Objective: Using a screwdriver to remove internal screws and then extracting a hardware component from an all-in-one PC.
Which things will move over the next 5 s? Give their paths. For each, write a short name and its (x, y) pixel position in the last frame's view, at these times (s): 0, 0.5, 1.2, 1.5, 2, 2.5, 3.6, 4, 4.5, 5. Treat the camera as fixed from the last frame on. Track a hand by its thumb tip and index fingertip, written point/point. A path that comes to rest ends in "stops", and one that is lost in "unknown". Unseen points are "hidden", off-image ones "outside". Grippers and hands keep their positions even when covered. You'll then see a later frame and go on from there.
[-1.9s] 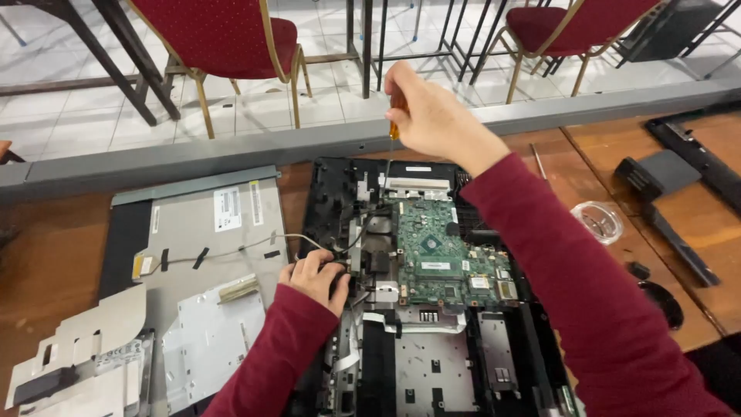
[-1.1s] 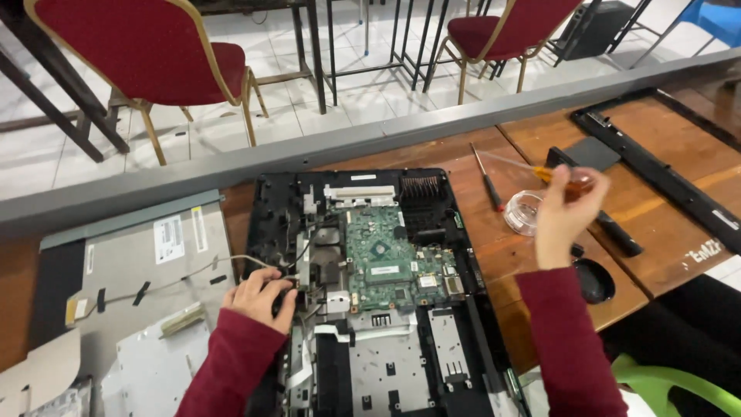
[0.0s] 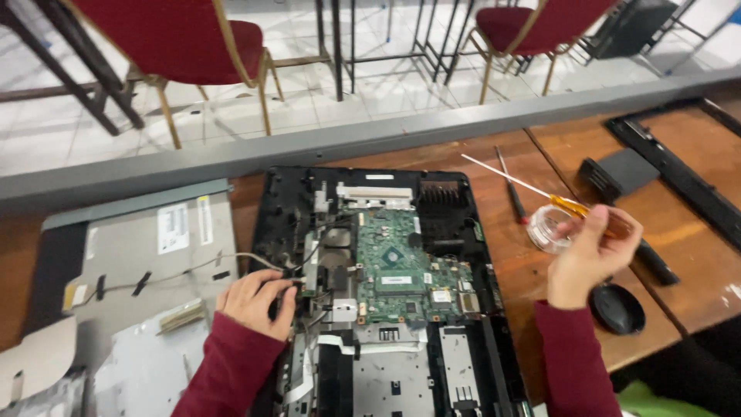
orange-handled screwdriver: (560, 202) (435, 243) (435, 247) (432, 247) (430, 256) (429, 264) (419, 310) (445, 301) (458, 282) (449, 296)
left hand: (291, 291)/(288, 285) (299, 294)/(286, 276) (298, 290)/(295, 284) (296, 290)/(294, 289) (295, 291)/(294, 292) (291, 291)/(294, 297) (300, 297)/(299, 309) (296, 292)/(298, 292) (310, 297)/(303, 301) (314, 301)/(309, 305)
right hand: (603, 208)/(605, 214) (472, 225)/(465, 230) (468, 226)/(462, 232) (465, 227)/(458, 232) (467, 237)/(463, 239) (464, 246)/(464, 245) (406, 332)/(387, 309) (421, 311)/(407, 300) (434, 291)/(424, 283) (424, 304)/(410, 297)

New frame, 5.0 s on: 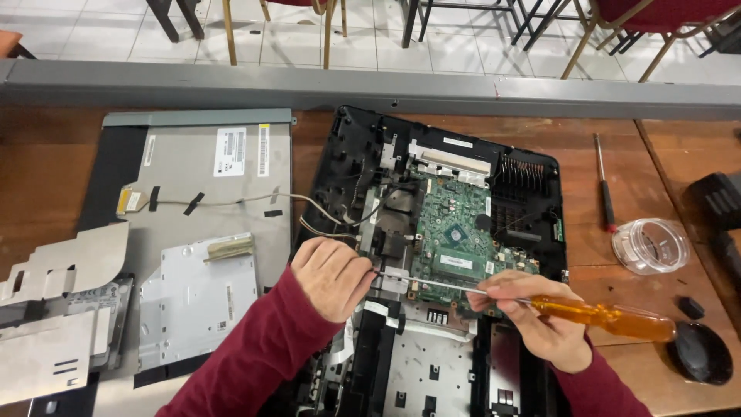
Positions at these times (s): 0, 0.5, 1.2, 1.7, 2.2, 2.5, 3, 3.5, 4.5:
orange-handled screwdriver: (541, 303) (538, 303) (534, 303) (533, 302) (534, 302) (536, 301) (614, 265) (578, 173) (543, 160)
left hand: (372, 266)/(364, 269) (371, 263)/(364, 269) (352, 261)/(364, 276) (362, 263)/(364, 279) (372, 263)/(365, 276) stops
right hand: (504, 304)/(491, 292) (504, 304)/(489, 291) (500, 304)/(485, 294) (500, 303)/(486, 292) (500, 304)/(485, 292) (501, 303)/(487, 292) (573, 257)/(561, 244) (543, 168)/(535, 170) (514, 164)/(508, 166)

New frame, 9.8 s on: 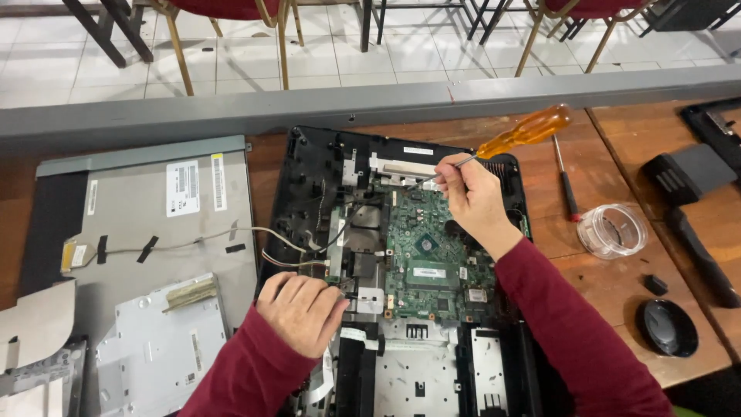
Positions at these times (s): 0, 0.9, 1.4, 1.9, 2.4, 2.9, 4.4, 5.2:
orange-handled screwdriver: (486, 151) (479, 149) (471, 157) (494, 145) (481, 209) (466, 239) (504, 276) (486, 145)
left hand: (344, 297)/(335, 297) (344, 296)/(334, 296) (345, 294)/(334, 295) (344, 295)/(336, 294) (343, 300)/(329, 282) (344, 304)/(341, 302) (349, 297)/(342, 297) (350, 303)/(342, 285)
right hand: (445, 170)/(439, 171) (442, 169)/(435, 172) (437, 175)/(430, 176) (449, 166)/(441, 169) (431, 240)/(413, 250) (399, 281)/(389, 277) (419, 295)/(414, 287) (438, 169)/(437, 169)

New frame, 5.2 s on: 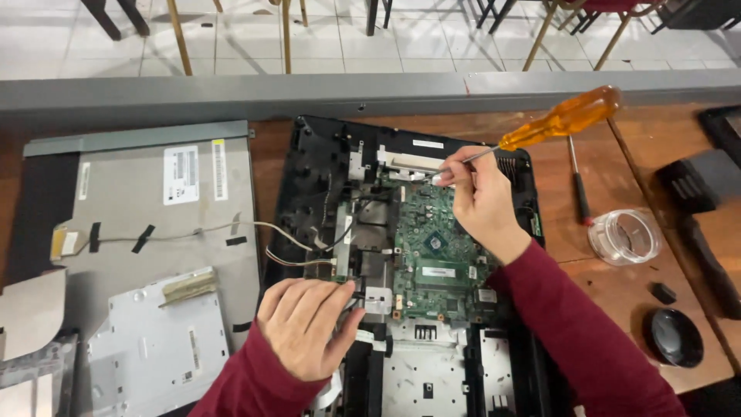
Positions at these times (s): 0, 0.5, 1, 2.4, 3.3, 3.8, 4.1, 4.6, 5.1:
orange-handled screwdriver: (509, 141) (497, 134) (493, 135) (472, 128) (476, 126) (474, 111) (479, 120) (493, 132) (495, 128)
left hand: (360, 306)/(352, 287) (361, 305)/(354, 291) (362, 306)/(354, 291) (361, 301)/(355, 296) (422, 177)/(418, 170) (419, 173)/(416, 178) (406, 162)/(405, 143) (218, 259)/(230, 249) (253, 269)/(259, 254)
right hand: (456, 166)/(455, 165) (447, 163)/(446, 163) (446, 163)/(446, 163) (425, 157)/(444, 172) (426, 146)/(457, 178) (520, 84)/(519, 43) (489, 88)/(511, 45) (526, 67)/(551, 106) (559, 88)/(535, 64)

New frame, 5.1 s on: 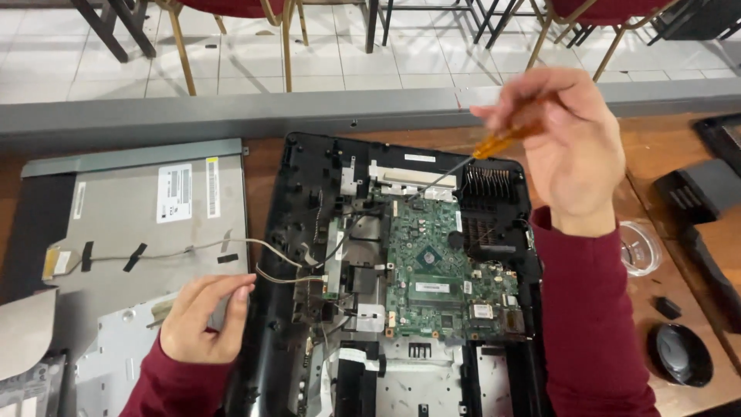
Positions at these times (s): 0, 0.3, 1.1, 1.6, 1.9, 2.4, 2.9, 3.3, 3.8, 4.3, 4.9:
orange-handled screwdriver: (483, 151) (484, 175) (485, 165) (489, 149) (493, 160) (473, 155) (485, 154) (471, 158) (459, 159) (487, 160) (477, 153)
left hand: (244, 293)/(250, 277) (252, 295)/(258, 282) (251, 296)/(259, 284) (251, 295)/(259, 284) (250, 295)/(258, 284) (252, 295)/(260, 284) (248, 287)/(253, 268) (259, 290)/(256, 266) (254, 284)/(257, 267) (270, 260)/(263, 238) (275, 258)/(270, 237)
right hand: (545, 112)/(520, 88) (545, 114)/(545, 144) (512, 112)/(532, 111) (587, 92)/(529, 98) (550, 93)/(542, 123) (541, 116)/(508, 107) (557, 136)/(493, 123) (528, 119)/(523, 111) (504, 121)/(485, 104) (554, 115)/(501, 87) (557, 103)/(497, 90)

